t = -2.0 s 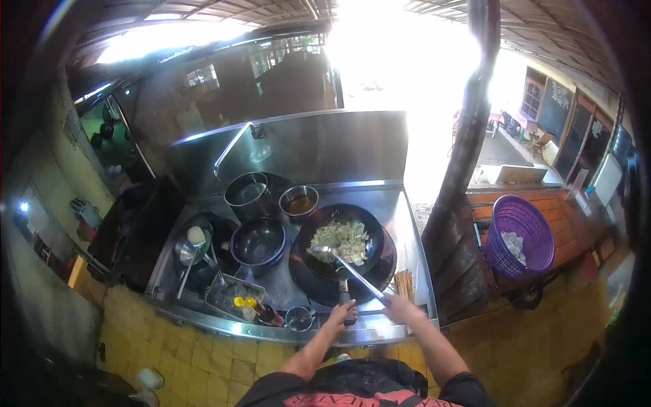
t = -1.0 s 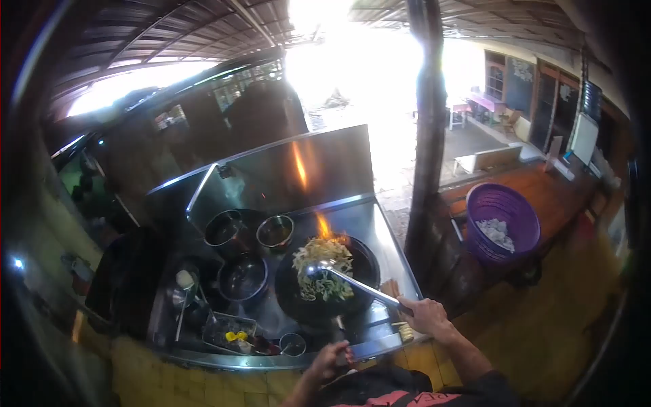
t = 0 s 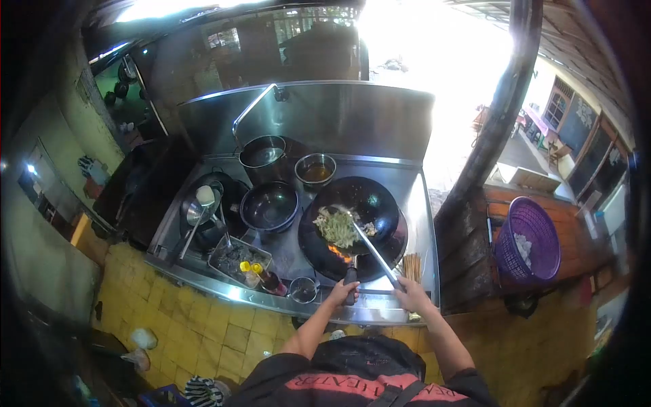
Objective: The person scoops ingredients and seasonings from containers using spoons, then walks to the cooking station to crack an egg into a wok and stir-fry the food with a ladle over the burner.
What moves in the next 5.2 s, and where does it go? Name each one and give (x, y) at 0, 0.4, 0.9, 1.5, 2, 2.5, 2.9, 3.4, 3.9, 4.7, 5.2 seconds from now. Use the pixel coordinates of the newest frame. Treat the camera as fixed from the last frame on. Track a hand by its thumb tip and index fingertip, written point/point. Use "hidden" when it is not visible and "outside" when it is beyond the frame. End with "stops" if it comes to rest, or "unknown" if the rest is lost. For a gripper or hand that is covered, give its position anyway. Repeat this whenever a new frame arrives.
black wok: (355, 217) (353, 221) (356, 241) (356, 232) (354, 235) (357, 238) (355, 217) (352, 216) (353, 215) (355, 233) (356, 218)
long-handled metal ladle: (370, 247) (362, 247) (375, 252) (379, 266) (380, 263) (382, 250) (378, 236) (374, 251) (367, 244) (379, 259) (378, 223)
left hand: (359, 282)/(355, 283) (364, 279)/(362, 284) (379, 308)/(379, 315) (364, 282)/(364, 289) (363, 291)/(362, 297) (374, 309)/(374, 318) (358, 281)/(354, 283) (356, 282)/(353, 283) (362, 280)/(359, 283) (365, 279)/(366, 285) (360, 283)/(357, 285)
right hand: (395, 292)/(399, 290) (398, 286)/(396, 277) (420, 298)/(418, 284) (422, 307)/(419, 297) (420, 306)/(417, 293) (427, 303)/(426, 283) (400, 284)/(404, 266) (382, 282)/(382, 283) (395, 286)/(395, 276) (417, 298)/(416, 289) (406, 281)/(409, 260)

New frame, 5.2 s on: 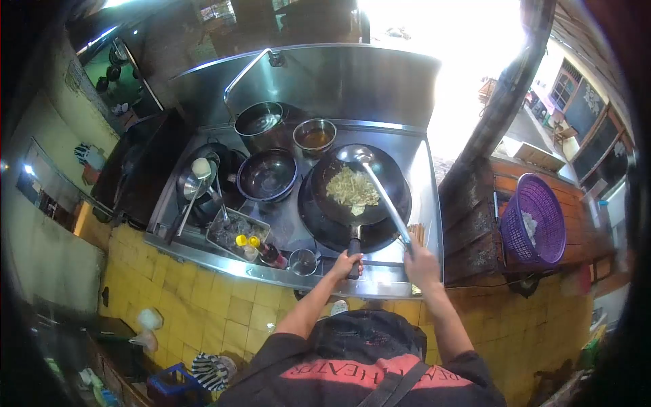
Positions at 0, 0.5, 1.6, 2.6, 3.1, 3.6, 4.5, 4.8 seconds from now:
black wok: (357, 186) (355, 186) (354, 204) (355, 185) (356, 183) (355, 199) (355, 187) (355, 184)
long-handled metal ladle: (380, 192) (386, 213) (377, 220) (390, 200) (373, 222) (373, 229) (381, 192) (382, 203)
left hand: (362, 256)/(359, 257) (361, 253)/(358, 255) (386, 281)/(385, 288) (365, 256)/(361, 257) (364, 255)/(362, 254) (372, 248)/(370, 254) (360, 256)/(357, 258) (359, 254)/(355, 254)
right hand: (410, 255)/(413, 232) (393, 253)/(397, 246) (421, 271)/(421, 252) (412, 251)/(414, 236) (413, 263)/(415, 248) (420, 271)/(422, 259) (415, 263)/(418, 239) (409, 252)/(409, 234)

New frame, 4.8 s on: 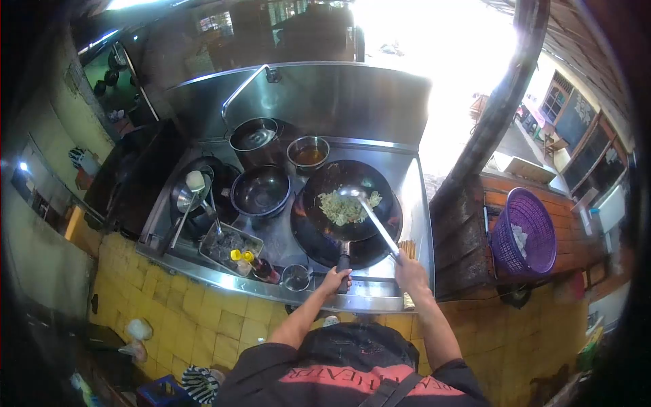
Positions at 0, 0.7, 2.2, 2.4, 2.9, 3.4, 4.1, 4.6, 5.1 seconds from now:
black wok: (348, 201) (348, 200) (347, 220) (347, 218) (349, 203) (348, 202) (337, 220) (343, 220) (348, 217)
long-handled metal ladle: (374, 220) (368, 225) (371, 243) (377, 244) (370, 221) (371, 236) (368, 241) (368, 247) (378, 251)
left hand: (351, 270)/(347, 270) (350, 270)/(347, 271) (370, 295)/(365, 300) (358, 273)/(356, 279) (351, 271)/(347, 270) (348, 270)/(346, 271) (372, 271)/(371, 276) (370, 282)/(369, 286) (362, 271)/(361, 277)
right hand: (401, 267)/(400, 250) (389, 274)/(389, 256) (417, 289)/(410, 272) (418, 287)/(412, 270) (393, 269)/(395, 249) (384, 269)/(387, 267) (421, 279)/(417, 263) (415, 294)/(414, 279) (420, 296)/(417, 281)

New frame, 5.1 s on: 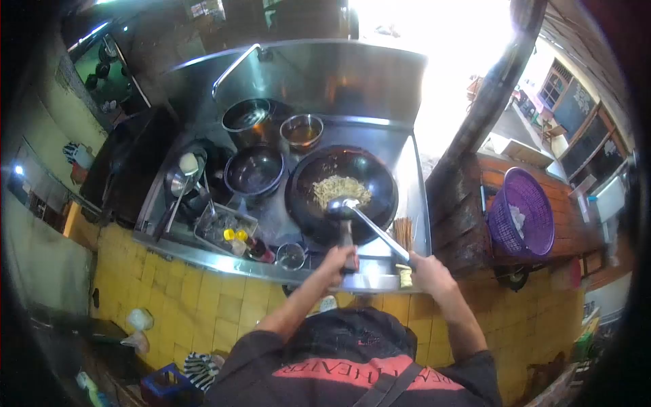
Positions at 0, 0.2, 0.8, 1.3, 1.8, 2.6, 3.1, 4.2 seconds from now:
black wok: (342, 193) (348, 201) (347, 192) (343, 178) (342, 177) (342, 193) stops
long-handled metal ladle: (372, 227) (370, 218) (373, 226) (367, 195) (367, 212) (363, 219) (367, 226) (358, 224)
left hand: (357, 248)/(356, 254) (375, 283)/(372, 289) (354, 246)/(353, 252) (352, 247)/(348, 248) (353, 247)/(350, 248) (360, 242)/(359, 250) (348, 240)/(347, 247) (347, 281)/(345, 286)
right hand: (416, 274)/(413, 258) (420, 269)/(414, 253) (413, 270)/(406, 260) (394, 248)/(397, 228) (377, 252)/(379, 246) (410, 259)/(408, 244) (408, 270)/(406, 255) (389, 282)/(391, 266)

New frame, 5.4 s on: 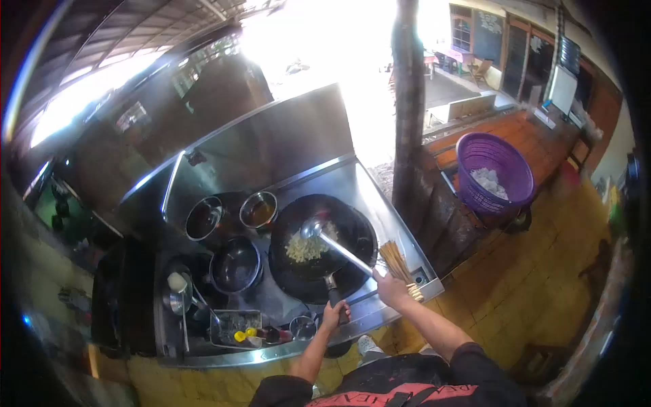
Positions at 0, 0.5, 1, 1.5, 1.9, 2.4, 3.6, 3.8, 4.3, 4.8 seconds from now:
small white food pieces: hidden hidden hidden hidden hidden hidden hidden hidden outside (367, 273)
left hand: (344, 300)/(342, 302) (333, 311)/(341, 315) (444, 307)/(443, 310) (441, 340)/(437, 341) (442, 392)/(438, 392) outside outside outside (370, 378)/(368, 378) (324, 383)/(325, 382)
right hand: (380, 287)/(377, 271) (456, 316)/(454, 306) (494, 318)/(495, 313) outside unknown

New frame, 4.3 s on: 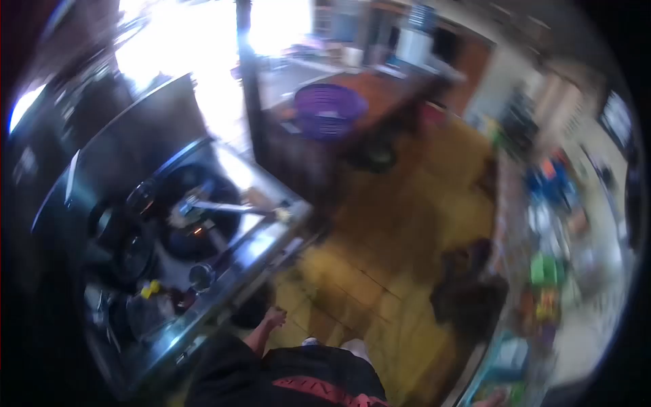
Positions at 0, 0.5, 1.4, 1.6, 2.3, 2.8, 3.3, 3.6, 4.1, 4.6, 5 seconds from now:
small white food pieces: (336, 406) (227, 192) (182, 191) (180, 192) (173, 202) (177, 197) (174, 204) (175, 199) (180, 190) (188, 199) (179, 193)
left hand: (287, 313)/(286, 315) (252, 340)/(253, 340) (243, 320)/(245, 323) (202, 278)/(205, 279) (173, 203)/(172, 201) (174, 201)/(176, 199) (177, 203)/(173, 199) (177, 206)/(172, 194) (176, 195)/(176, 191) (187, 196)/(187, 197) (181, 195)/(179, 193)
right hand: (502, 348)/(501, 347) (233, 190)/(230, 187) (184, 186)/(182, 183) (182, 189)/(180, 188) (175, 198)/(174, 200) (178, 195)/(176, 199) (179, 193)/(177, 194) (176, 200)/(176, 197) (183, 188)/(183, 186) (191, 197)/(190, 198) (183, 191)/(181, 193)

